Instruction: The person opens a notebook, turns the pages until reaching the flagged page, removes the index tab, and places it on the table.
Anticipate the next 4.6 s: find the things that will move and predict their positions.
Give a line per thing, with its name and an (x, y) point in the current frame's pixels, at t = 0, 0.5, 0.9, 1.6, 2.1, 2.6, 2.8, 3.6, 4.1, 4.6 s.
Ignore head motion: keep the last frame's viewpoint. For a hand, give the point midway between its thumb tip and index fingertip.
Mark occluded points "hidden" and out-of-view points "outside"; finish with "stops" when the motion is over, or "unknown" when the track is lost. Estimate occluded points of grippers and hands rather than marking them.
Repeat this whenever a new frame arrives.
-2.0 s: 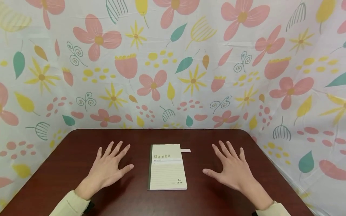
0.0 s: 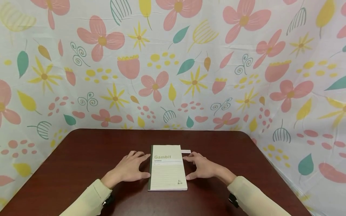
pale green Gambit notebook: (168, 167) (167, 167) (167, 167) (166, 165) (165, 166) (164, 166) (164, 167) (156, 165) (152, 165) (150, 166)
left hand: (155, 165) (156, 166) (157, 168) (158, 168) (152, 158) (141, 150) (140, 147) (134, 141) (127, 150) (125, 157)
right hand: (190, 167) (190, 166) (189, 164) (183, 154) (173, 149) (163, 151) (160, 153) (154, 165) (155, 166) (166, 166)

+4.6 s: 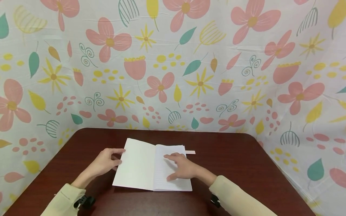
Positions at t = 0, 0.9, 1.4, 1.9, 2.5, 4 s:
right hand: (171, 168) (191, 169) (191, 167) (191, 169) (190, 169) (187, 164)

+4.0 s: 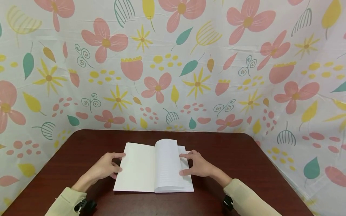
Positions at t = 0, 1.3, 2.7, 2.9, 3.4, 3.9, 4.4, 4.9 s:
right hand: (185, 164) (179, 158) (160, 159) (156, 159) (150, 161) (145, 163) (145, 166) (149, 167)

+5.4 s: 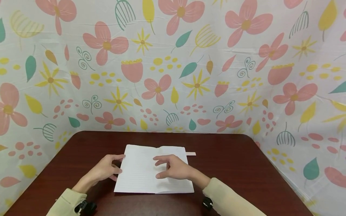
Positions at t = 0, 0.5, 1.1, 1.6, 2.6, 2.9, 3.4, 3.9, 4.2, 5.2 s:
right hand: (160, 168) (177, 165) (193, 167) (193, 170) (191, 171) (191, 171) (190, 171) (187, 170) (185, 170) (175, 166)

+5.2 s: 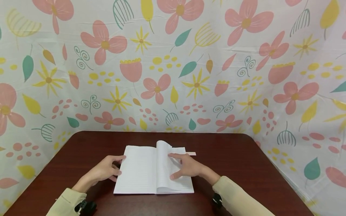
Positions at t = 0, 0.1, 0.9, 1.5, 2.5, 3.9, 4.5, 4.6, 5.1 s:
right hand: (175, 166) (175, 167) (172, 166) (168, 161) (176, 174) (174, 161) (172, 153) (171, 154) (167, 158)

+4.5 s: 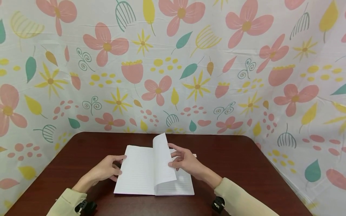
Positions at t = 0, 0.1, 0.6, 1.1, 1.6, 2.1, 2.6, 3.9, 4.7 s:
right hand: (173, 154) (172, 156) (168, 159) (161, 159) (157, 158) (153, 158) (149, 164) (179, 165) (195, 170)

